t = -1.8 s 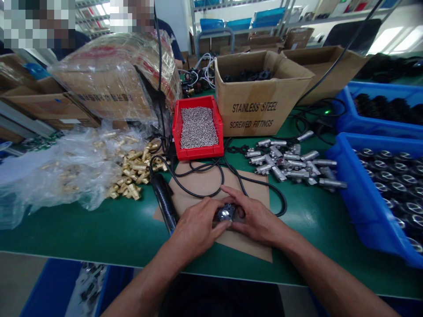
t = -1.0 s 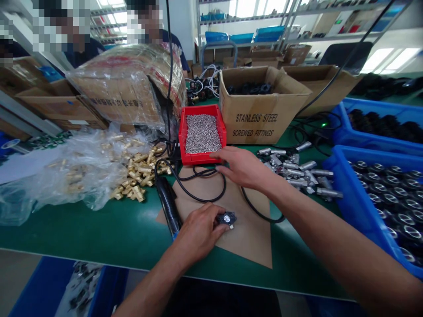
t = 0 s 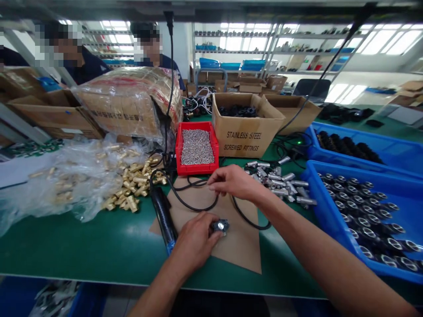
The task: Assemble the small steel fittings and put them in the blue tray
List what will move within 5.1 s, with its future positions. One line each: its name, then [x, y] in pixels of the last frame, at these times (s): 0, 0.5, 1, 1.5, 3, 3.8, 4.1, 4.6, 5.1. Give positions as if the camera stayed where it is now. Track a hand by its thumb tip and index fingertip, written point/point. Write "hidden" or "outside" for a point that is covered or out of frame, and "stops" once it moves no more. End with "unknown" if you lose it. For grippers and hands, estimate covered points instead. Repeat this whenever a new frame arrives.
right hand: [210, 187]/[209, 187] [223, 226]/[224, 227] [205, 171]/[200, 168] [196, 150]/[196, 150] [188, 153]/[188, 150] [218, 230]/[218, 233] [220, 230]/[217, 233] [217, 227]/[215, 219] [220, 229]/[215, 220]

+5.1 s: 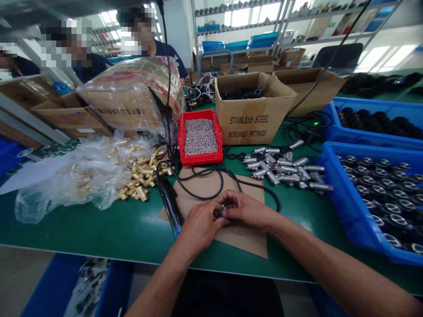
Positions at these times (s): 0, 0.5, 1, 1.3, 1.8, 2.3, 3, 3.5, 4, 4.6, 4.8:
black and blue electric screwdriver: [171, 204] [171, 204] [171, 204] [171, 204] [173, 208] [177, 174] [174, 190] [180, 185] [180, 182] [179, 178] [171, 174]
left hand: [226, 219]/[225, 212] [226, 218]/[225, 213] [228, 219]/[226, 212] [227, 218]/[226, 213] [179, 198]/[160, 185] [208, 190]/[196, 164] [222, 195]/[214, 185] [224, 185]/[217, 189] unknown
right hand: [223, 216]/[218, 207] [223, 214]/[218, 207] [222, 215]/[219, 208] [226, 219]/[219, 206] [226, 224]/[221, 208] stops

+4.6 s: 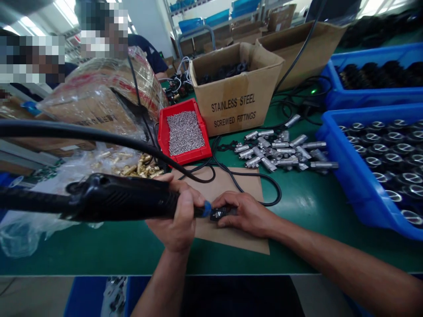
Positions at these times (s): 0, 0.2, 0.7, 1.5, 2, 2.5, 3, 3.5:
steel fitting with black clamp: [221, 212] [219, 215] [216, 220] [218, 216] [216, 217] stops
black and blue electric screwdriver: [135, 199] [131, 193] [193, 217] [198, 219] [198, 218] [198, 218] [198, 219] [171, 211]
left hand: [189, 189]/[171, 174] [176, 190]/[159, 176] [209, 217]/[203, 210] [213, 217]/[205, 208] [212, 218]/[205, 210] [213, 218]/[205, 208] [213, 219]/[205, 210] [191, 208]/[181, 194]
right hand: [218, 226]/[213, 210] [219, 227]/[210, 212] [214, 219]/[211, 221] [225, 205]/[225, 204] [222, 213]/[221, 215] [216, 214]/[221, 215] [217, 215]/[216, 209] [212, 231]/[207, 212]

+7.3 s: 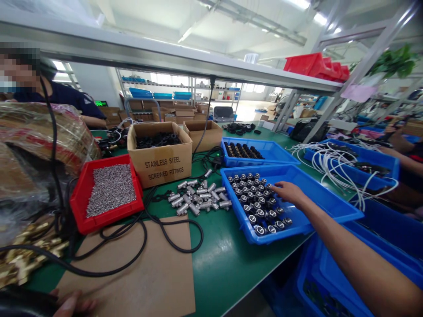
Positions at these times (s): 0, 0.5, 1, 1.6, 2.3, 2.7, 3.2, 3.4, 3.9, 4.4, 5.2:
steel fitting: hidden hidden hidden hidden [150, 263] [146, 262] [144, 262] [145, 262] [142, 263] [140, 265] [140, 267]
right hand: [271, 186]/[273, 185] [187, 219]/[177, 209] [185, 213]/[179, 211] [148, 265]/[144, 264] [146, 281]/[145, 258] [148, 275]/[142, 242] [148, 279]/[142, 239] [146, 279]/[141, 240] [121, 221]/[117, 210] [104, 193]/[112, 191] [104, 195]/[104, 194]

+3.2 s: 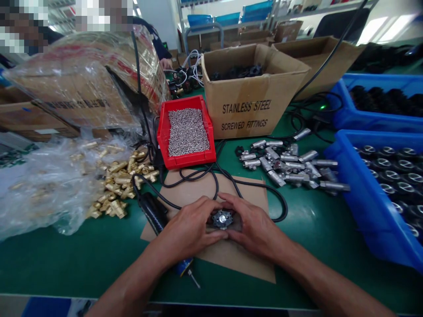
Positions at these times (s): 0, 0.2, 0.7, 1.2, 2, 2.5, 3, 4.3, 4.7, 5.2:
left hand: [223, 234]/[226, 210] [220, 229]/[225, 214] [223, 231]/[221, 216] [222, 232]/[220, 215] [223, 232]/[219, 217] [222, 233]/[219, 219] stops
right hand: [225, 232]/[219, 194] [223, 232]/[218, 195] [203, 171]/[197, 157] [180, 137]/[185, 136] [183, 138]/[182, 138] [227, 218]/[225, 220] [222, 203]/[219, 197] [212, 180]/[220, 178] [234, 195]/[238, 193] [226, 204]/[225, 202]

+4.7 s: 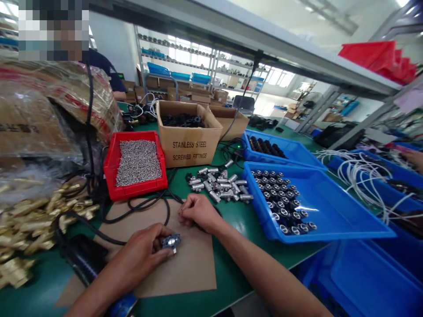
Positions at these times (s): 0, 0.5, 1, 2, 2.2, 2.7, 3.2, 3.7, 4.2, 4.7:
steel fitting: [171, 241] [169, 242] [167, 242] [169, 240] [168, 241] [168, 241] [168, 243] [162, 242] [164, 240] [166, 243]
left hand: [173, 247]/[172, 241] [169, 251]/[169, 241] [170, 252]/[166, 243] [169, 251]/[166, 243] [168, 251]/[166, 243] [169, 250]/[166, 243] [170, 252]/[166, 242] [169, 252]/[165, 243] [167, 253]/[164, 244] [162, 252]/[164, 242]
right hand: [181, 215]/[184, 212] [173, 224]/[172, 223] [170, 235]/[169, 237] [131, 169]/[130, 169] [132, 165]/[133, 165] [131, 165]/[133, 166] [166, 209]/[157, 210] [165, 244]/[163, 249] [167, 245]/[164, 235] [166, 257]/[163, 242]

